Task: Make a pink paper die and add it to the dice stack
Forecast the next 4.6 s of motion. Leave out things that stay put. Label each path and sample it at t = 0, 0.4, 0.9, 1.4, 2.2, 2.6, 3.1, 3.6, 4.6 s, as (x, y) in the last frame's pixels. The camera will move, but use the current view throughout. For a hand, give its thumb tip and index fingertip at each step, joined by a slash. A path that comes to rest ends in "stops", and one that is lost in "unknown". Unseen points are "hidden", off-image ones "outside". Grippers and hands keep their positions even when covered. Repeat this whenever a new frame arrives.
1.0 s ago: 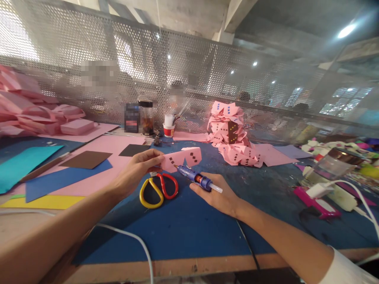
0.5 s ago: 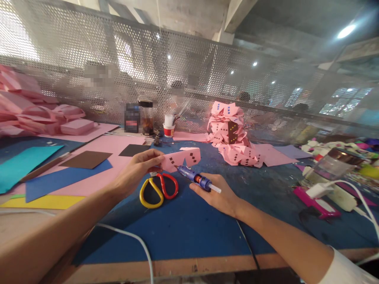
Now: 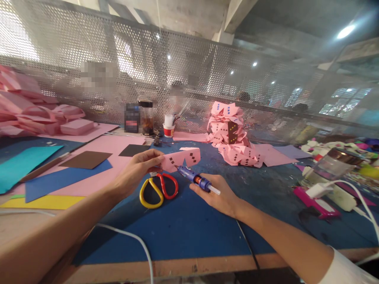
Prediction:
blue hot glue gun: (196, 178) (199, 175) (221, 151) (218, 144) (208, 148) (207, 148) (213, 144) (206, 163) (198, 179)
pink paper cutout with brown dots: (182, 158) (181, 157) (175, 151) (169, 148) (168, 149) (169, 148) (168, 149) (175, 153) (181, 157)
left hand: (166, 157)/(165, 162) (165, 155)/(165, 161) (159, 152)/(159, 155) (156, 149)/(154, 152) (158, 150)/(155, 153) (159, 150)/(156, 153) (156, 150)/(153, 153) (160, 153)/(160, 157) (165, 156)/(165, 162)
right hand: (192, 187)/(203, 192) (193, 184)/(201, 190) (210, 159)/(209, 165) (209, 150)/(211, 157) (202, 154)/(205, 159) (201, 155)/(205, 159) (205, 150)/(207, 157) (199, 173)/(201, 180) (193, 187)/(204, 191)

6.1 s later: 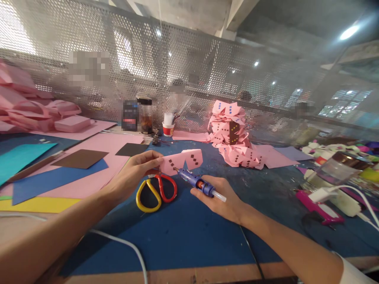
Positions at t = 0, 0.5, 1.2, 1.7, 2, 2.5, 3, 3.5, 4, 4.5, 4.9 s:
blue hot glue gun: (197, 182) (197, 183) (197, 182) (198, 182) (198, 182) (197, 183) (197, 183) (222, 159) (213, 173) (216, 177) (216, 177)
pink paper cutout with brown dots: (182, 160) (182, 161) (181, 158) (181, 158) (181, 158) (183, 161) (183, 161) (177, 155) (180, 156) (187, 167) (188, 168)
right hand: (194, 191)/(203, 194) (193, 192)/(203, 194) (194, 191)/(205, 195) (194, 192)/(205, 194) (194, 191)/(205, 194) (194, 191)/(204, 194) (194, 192)/(203, 195) (215, 165)/(220, 164) (213, 180)/(218, 172) (212, 167)/(209, 171) (213, 167)/(210, 173)

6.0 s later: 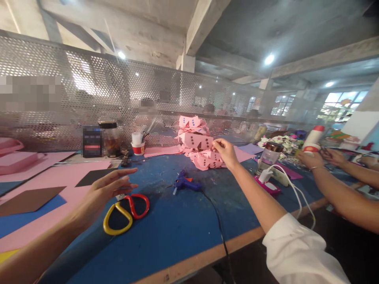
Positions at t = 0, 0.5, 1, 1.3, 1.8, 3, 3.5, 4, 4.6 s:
pink paper cutout with brown dots: (197, 142) (209, 145) (206, 154) (209, 152) (208, 154) (207, 152) (192, 146) (154, 190) (149, 206)
left hand: (130, 176)/(136, 170) (130, 178)/(135, 172) (130, 178)/(137, 173) (131, 179)/(137, 174) (132, 179)/(138, 175) (132, 179)/(138, 176) (137, 179)/(141, 179) (137, 182)/(146, 182) (143, 192)/(143, 196)
right hand: (213, 143)/(213, 144) (223, 144)/(223, 146) (219, 152)/(218, 153) (219, 151)/(219, 152) (219, 152)/(218, 154) (219, 149)/(218, 150) (207, 147)/(207, 149) (179, 175)/(178, 177) (173, 184)/(173, 188)

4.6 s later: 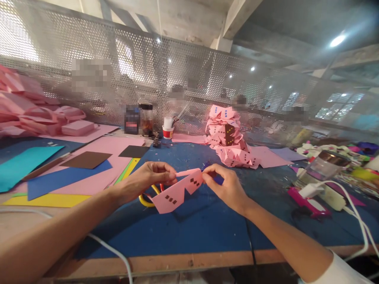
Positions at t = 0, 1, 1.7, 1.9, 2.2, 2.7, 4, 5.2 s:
pink paper cutout with brown dots: (180, 190) (190, 211) (185, 211) (185, 211) (187, 213) (190, 214) (192, 214) (193, 221)
left hand: (176, 176)/(175, 179) (196, 183)/(193, 186) (196, 183)/(194, 186) (197, 185)/(194, 187) (199, 185)/(195, 187) (199, 181)/(197, 187) (198, 193)/(195, 194) (199, 195)/(195, 198)
right hand: (206, 175)/(204, 178) (203, 190)/(196, 188) (197, 183)/(195, 184) (196, 184)/(199, 186) (195, 188)/(198, 190) (196, 189)/(200, 191) (195, 191)/(198, 194) (197, 194)/(199, 198)

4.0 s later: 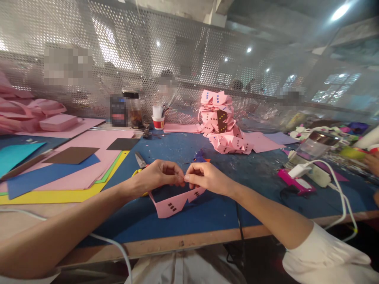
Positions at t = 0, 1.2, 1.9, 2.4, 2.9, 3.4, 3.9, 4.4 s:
pink paper cutout with brown dots: (181, 200) (182, 207) (182, 206) (181, 209) (181, 207) (182, 207) (180, 213) (184, 206)
left hand: (186, 180)/(184, 181) (187, 182)/(184, 185) (186, 182)/(184, 184) (184, 184)/(183, 186) (186, 180)/(184, 182) (186, 181)/(183, 184) (186, 176)/(183, 179) (180, 161)/(181, 168)
right hand: (183, 179)/(187, 181) (186, 181)/(188, 185) (186, 181)/(188, 184) (187, 182)/(188, 186) (187, 179)/(188, 183) (187, 180)/(186, 183) (186, 176)/(187, 179) (191, 168)/(194, 172)

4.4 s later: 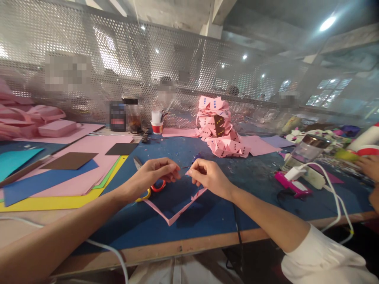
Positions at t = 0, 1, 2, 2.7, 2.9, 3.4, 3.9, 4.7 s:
pink paper cutout with brown dots: (182, 210) (188, 186) (183, 204) (184, 200) (185, 200) (159, 202) (151, 198) (157, 199)
left hand: (179, 165)/(179, 172) (168, 175)/(168, 177) (170, 179)/(172, 179) (170, 171)/(170, 172) (171, 173)/(171, 175) (172, 168)/(175, 167) (165, 155)/(171, 168) (169, 165)/(173, 162)
right hand: (189, 172)/(192, 176) (195, 161)/(195, 169) (174, 181)/(170, 180) (179, 176)/(172, 175) (179, 176)/(171, 175) (179, 173)/(175, 172) (178, 174)/(172, 174) (181, 164)/(179, 161)

